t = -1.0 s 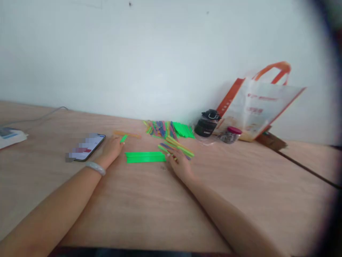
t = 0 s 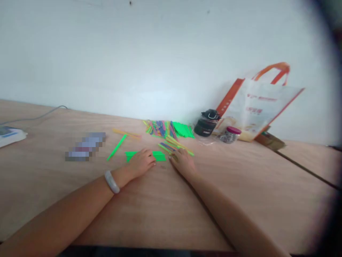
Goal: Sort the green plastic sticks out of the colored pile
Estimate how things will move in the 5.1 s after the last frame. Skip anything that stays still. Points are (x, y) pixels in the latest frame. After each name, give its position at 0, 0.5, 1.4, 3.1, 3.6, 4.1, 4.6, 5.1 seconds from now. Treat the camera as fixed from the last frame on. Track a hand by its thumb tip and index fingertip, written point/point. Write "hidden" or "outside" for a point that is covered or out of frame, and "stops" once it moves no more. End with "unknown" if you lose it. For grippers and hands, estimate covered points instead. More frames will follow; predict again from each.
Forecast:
yellow plastic propeller blade: (172, 151) (166, 150) (162, 153) (127, 129) (125, 134) stops
green plastic stick: hidden (148, 163) (157, 156) (125, 134) (119, 141) (113, 149) stops
green plastic stick: hidden hidden hidden hidden hidden (151, 164) (159, 157) (158, 156)
left hand: (155, 164)/(155, 163) (158, 162)/(158, 162) (154, 160)/(159, 157) (124, 138)/(127, 136) (126, 140)/(126, 135) (156, 166)/(155, 165) (159, 160)/(161, 159) (156, 160)/(160, 158)
right hand: (172, 156)/(171, 156) (173, 154)/(169, 152) (166, 159)/(159, 155) (169, 153)/(165, 145) (177, 154)/(173, 152) (177, 154)/(175, 156) (171, 155)/(168, 154) (167, 158)/(160, 156)

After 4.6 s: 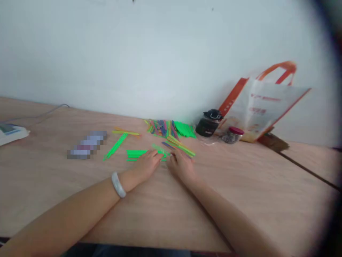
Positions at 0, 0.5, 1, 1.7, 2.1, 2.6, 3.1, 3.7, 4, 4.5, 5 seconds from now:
green plastic propeller blade: (165, 152) (163, 153) (162, 155) (132, 133) (126, 136) (125, 133) (125, 133) (125, 133) (125, 133) (125, 133) hidden
orange plastic propeller blade: hidden hidden hidden hidden hidden hidden hidden (165, 153) (163, 153) (163, 154) (134, 139)
green plastic stick: (161, 157) (160, 156) (160, 156) (130, 137) (124, 141) (116, 150) (116, 150) (116, 150) (116, 150) (116, 150) hidden
green plastic stick: hidden hidden hidden (149, 162) (149, 162) (149, 162) (156, 165) (162, 157) (160, 156) (160, 155) (131, 139)
left hand: (160, 160)/(163, 159) (158, 160)/(162, 158) (157, 159)/(161, 159) (128, 141)/(131, 136) (123, 143)/(124, 141) (148, 154)/(151, 150) (162, 165)/(161, 165) (159, 159)/(163, 157) (157, 159)/(162, 158) (158, 159)/(163, 158) (131, 143)/(134, 140)
right hand: (173, 155)/(169, 154) (168, 158)/(162, 156) (166, 160)/(159, 158) (173, 156)/(171, 149) (177, 155)/(173, 151) (180, 155)/(177, 154) (177, 154)/(175, 157) (170, 158)/(163, 156) (168, 159)/(161, 156) (168, 160)/(160, 156) (176, 153)/(173, 147)

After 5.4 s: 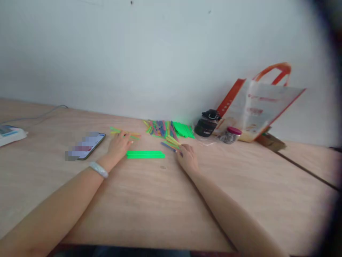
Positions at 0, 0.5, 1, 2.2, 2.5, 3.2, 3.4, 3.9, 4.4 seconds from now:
blue plastic propeller blade: (169, 147) (166, 147) (166, 150) (166, 148) (162, 148) (160, 150) (159, 151) (124, 132) (122, 135)
green plastic stick: (122, 143) (115, 150) (115, 150) hidden hidden hidden hidden hidden hidden
green plastic stick: hidden hidden hidden (148, 160) (141, 160) (138, 162) (157, 155) (122, 137) hidden
left hand: (129, 141)/(128, 136) (148, 158)/(152, 153) (148, 160)/(149, 159) (155, 157)/(160, 155) (156, 156)/(159, 155) (155, 156)/(157, 157) (154, 156)/(156, 157) (123, 137)/(121, 137) (140, 145)/(138, 145)
right hand: (178, 151)/(177, 147) (174, 150)/(174, 146) (174, 156)/(172, 153) (169, 151)/(166, 155) (166, 153)/(162, 158) (164, 156)/(157, 156) (163, 156)/(157, 154) (172, 149)/(167, 148) (178, 151)/(176, 151)

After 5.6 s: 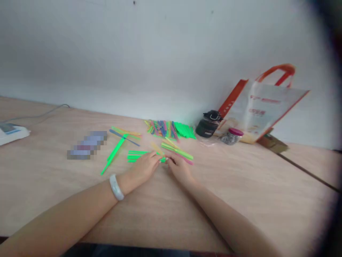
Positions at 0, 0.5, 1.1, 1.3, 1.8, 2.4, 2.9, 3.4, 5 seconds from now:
orange plastic propeller blade: (164, 154) (162, 155) (150, 143) (135, 146) (126, 139) (123, 135) stops
pink plastic propeller blade: (183, 159) (183, 159) (183, 159) hidden hidden hidden hidden (166, 153) (154, 143)
green plastic stick: (161, 158) (160, 157) (142, 149) (137, 147) (125, 141) (111, 151) stops
green plastic stick: hidden hidden hidden hidden hidden hidden (149, 167) (160, 158) hidden
left hand: (159, 161)/(162, 159) (157, 159)/(161, 158) (148, 154)/(150, 154) (132, 147)/(130, 150) (127, 142)/(121, 143) (152, 161)/(152, 159) (159, 167)/(157, 166) (158, 162)/(164, 158) (147, 152)/(151, 149)
right hand: (168, 159)/(161, 158) (166, 162)/(158, 156) (167, 158)/(163, 151) (173, 156)/(169, 150) (174, 155)/(170, 153) (180, 155)/(179, 155) (178, 156)/(177, 158) (169, 156)/(164, 157) (171, 153)/(168, 147)

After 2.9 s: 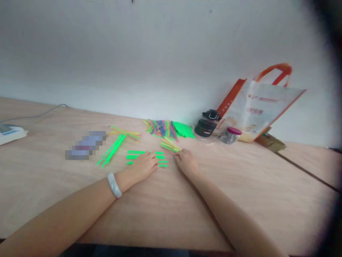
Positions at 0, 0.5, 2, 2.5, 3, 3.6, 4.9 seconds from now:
pink plastic propeller blade: hidden (165, 152) (153, 142) (125, 135) stops
yellow plastic propeller blade: hidden hidden hidden hidden hidden (170, 150) (162, 156)
green plastic stick: (149, 166) (160, 157) hidden (126, 139) (114, 152) stops
green plastic stick: hidden hidden hidden hidden hidden (151, 165) (139, 165)
left hand: (158, 166)/(156, 166) (157, 161)/(164, 157) (146, 151)/(150, 148) (124, 142)/(124, 138) (154, 162)/(155, 154) (154, 165)/(154, 163) (153, 159)/(157, 160)
right hand: (177, 155)/(176, 157) (169, 155)/(163, 156) (170, 152)/(167, 145) (180, 153)/(176, 149) (179, 154)/(176, 151) (177, 153)/(174, 153) (164, 160)/(157, 156)

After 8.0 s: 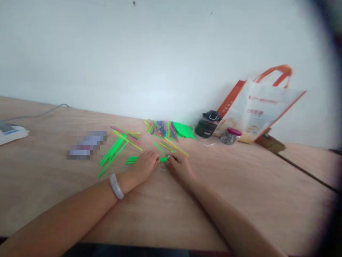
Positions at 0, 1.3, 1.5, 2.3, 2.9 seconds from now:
green plastic propeller blade: (164, 153) (138, 144) (130, 143) (131, 142) (128, 139)
green plastic stick: (160, 159) (135, 147) (119, 161) (117, 160) (115, 159)
yellow plastic propeller blade: hidden (175, 152) (175, 152) (172, 151) (167, 153)
left hand: (158, 161)/(158, 161) (135, 148)/(134, 148) (128, 147)/(125, 149) (134, 144)/(129, 141) (153, 165)/(154, 164)
right hand: (169, 156)/(164, 157) (169, 157)/(164, 153) (171, 158)/(166, 154) (180, 155)/(177, 150) (172, 157)/(169, 152)

